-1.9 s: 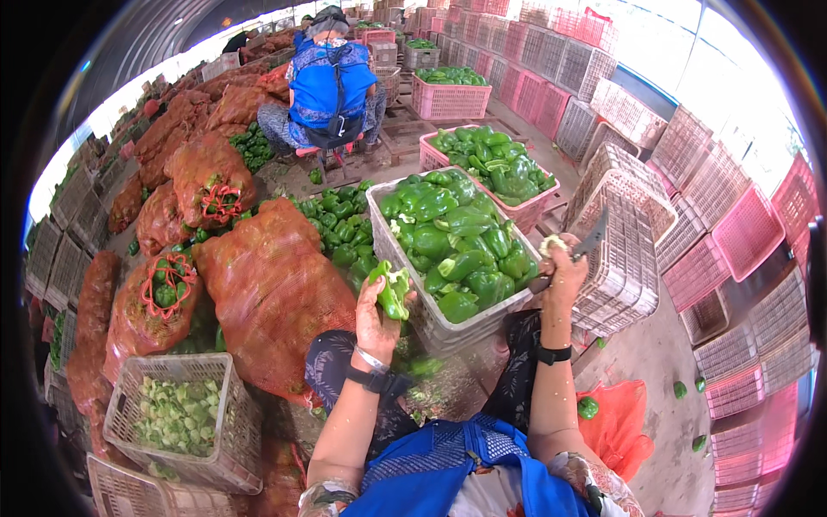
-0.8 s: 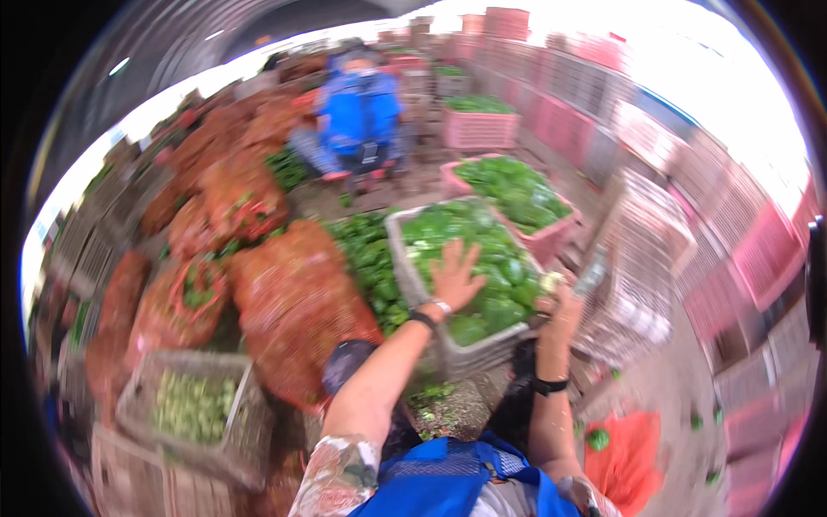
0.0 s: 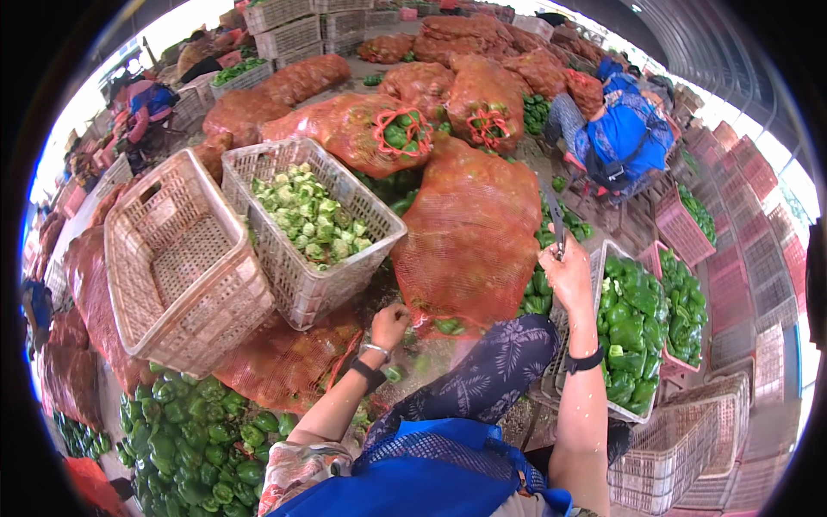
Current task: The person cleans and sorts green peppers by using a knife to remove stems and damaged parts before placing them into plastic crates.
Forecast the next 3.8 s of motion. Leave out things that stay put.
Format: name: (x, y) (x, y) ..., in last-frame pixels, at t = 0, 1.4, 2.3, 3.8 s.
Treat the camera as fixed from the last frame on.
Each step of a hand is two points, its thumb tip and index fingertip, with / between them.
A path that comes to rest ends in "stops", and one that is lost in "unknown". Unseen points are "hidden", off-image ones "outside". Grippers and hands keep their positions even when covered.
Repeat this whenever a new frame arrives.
dark-bladed knife: (556, 222) (480, 187) stops
empty whitish plastic crate: (659, 459) (659, 459) (659, 459) (656, 483)
left hand: (412, 315)/(414, 313) (461, 224)/(464, 216) (592, 329)/(590, 329) (584, 337)/(592, 332)
right hand: (538, 254)/(548, 230) (616, 374)/(632, 368) (622, 493)/(633, 490) (670, 511)/(679, 503)

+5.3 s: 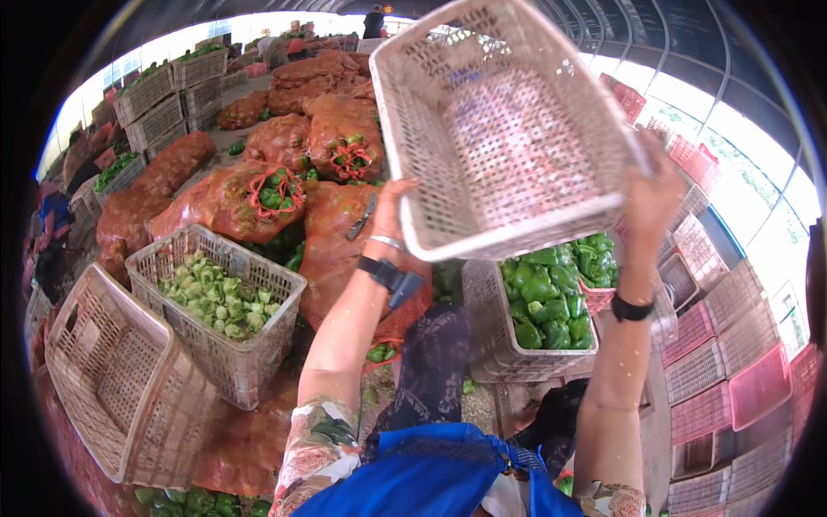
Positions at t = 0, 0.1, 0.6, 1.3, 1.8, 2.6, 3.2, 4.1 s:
white crate of green peppers: (532, 310) (532, 310) (532, 310) (537, 309) (530, 320) (560, 362) (565, 365) (572, 371)
empty whitish plastic crate: (504, 129) (473, 151) (434, 216) (492, 255) stops
left hand: (419, 183)/(432, 178) (387, 174)/(403, 174) (341, 211)/(342, 208) (506, 304)/(505, 306) (486, 303)/(487, 305) (523, 330)/(528, 332) (516, 327)/(518, 338) (532, 317)/(533, 322)
right hand: (645, 171)/(644, 134) (572, 153)/(567, 128) (526, 256)/(533, 233) (585, 331)/(585, 330) (575, 362)/(576, 361) (575, 431)/(575, 434) (586, 426)/(585, 430) (589, 419)/(587, 428)

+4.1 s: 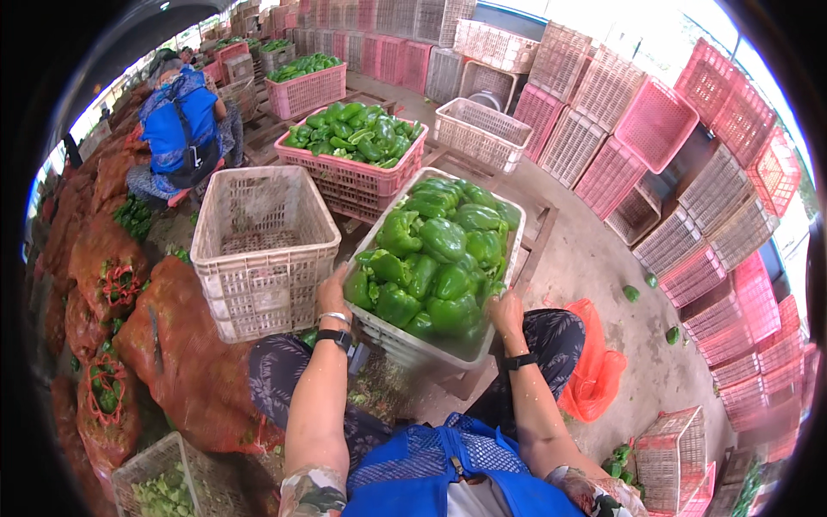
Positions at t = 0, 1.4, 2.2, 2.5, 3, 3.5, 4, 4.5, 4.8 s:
white crate of green peppers: (433, 271) (464, 222) (519, 202) (510, 197) (516, 190) (517, 184) stops
pink crate of green peppers: (353, 151) (353, 151) (353, 151) (353, 151) (353, 151) (353, 151) (350, 152) (356, 150) (373, 160)
left hand: (344, 264)/(351, 266) (378, 219)/(380, 221) (467, 190)/(449, 181) (457, 181)/(451, 172) (470, 185)/(459, 181) (371, 236)/(372, 233) (347, 175)/(349, 181) (351, 183)/(337, 179) (334, 191)/(320, 182)
right hand: (494, 295)/(502, 301) (516, 243)/(517, 247) (555, 240)/(564, 240) (549, 235)/(559, 230) (562, 219)/(570, 215) (495, 197)/(494, 188) (410, 149)/(416, 150) (406, 146)/(423, 134) (400, 181)/(405, 189)

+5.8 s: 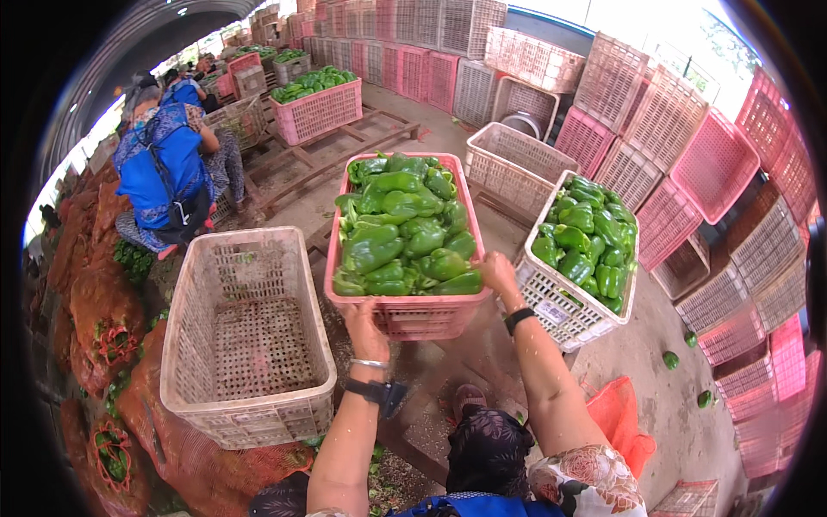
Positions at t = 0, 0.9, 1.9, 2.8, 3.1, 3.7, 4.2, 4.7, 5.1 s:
dark-bladed knife: hidden hidden hidden (154, 437) (154, 437) (154, 437) (161, 412) (152, 414) outside
pink crate of green peppers: (407, 242) (450, 233) (475, 200) stops
empty whitish plastic crate: (248, 333) (248, 333) (248, 333) (248, 333) (259, 335) (339, 332) (347, 335) (342, 339) (342, 339)
left hand: (369, 297)/(367, 291) (399, 246)/(392, 235) (447, 216)/(430, 210) (261, 254)/(251, 227) (195, 359)/(193, 362) (318, 414)/(318, 417) (171, 428)/(163, 428) (155, 405)/(158, 400) outside
right hand: (470, 263)/(483, 266) (502, 280)/(506, 282) (502, 265)/(494, 276) (367, 317)/(382, 324) (349, 329)/(350, 328) (458, 294)/(465, 282) (448, 294)/(437, 274) (343, 387)/(336, 371) outside/(174, 475)

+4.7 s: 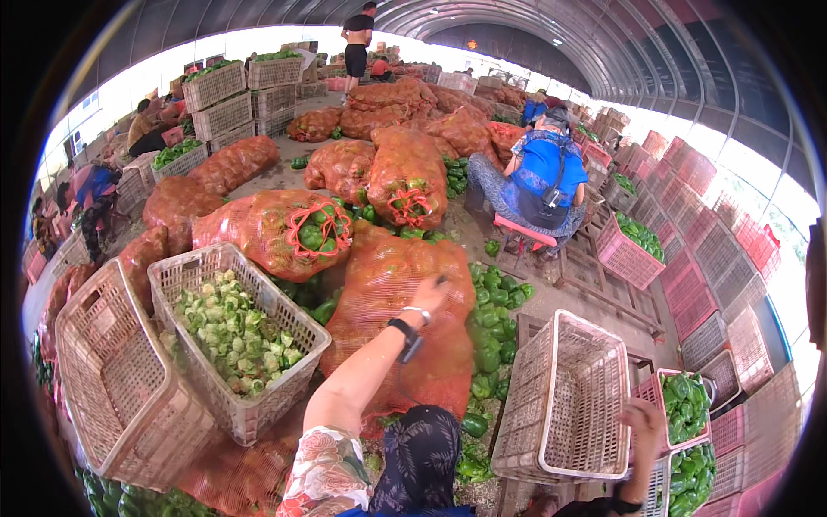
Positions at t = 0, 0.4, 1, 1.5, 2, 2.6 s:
dark-bladed knife: (439, 280) (590, 360) (562, 393) (584, 407) (571, 417) hidden
left hand: (451, 282)/(448, 281) (584, 381)/(574, 390) (487, 368)/(489, 368) (400, 268)/(395, 251) (418, 259)/(409, 252) (427, 301)/(416, 306)
right hand: (633, 411)/(630, 404) (565, 391)/(560, 353) (556, 399)/(546, 388) (579, 415)/(584, 422) (571, 430)/(575, 435) (568, 410)/(573, 406)

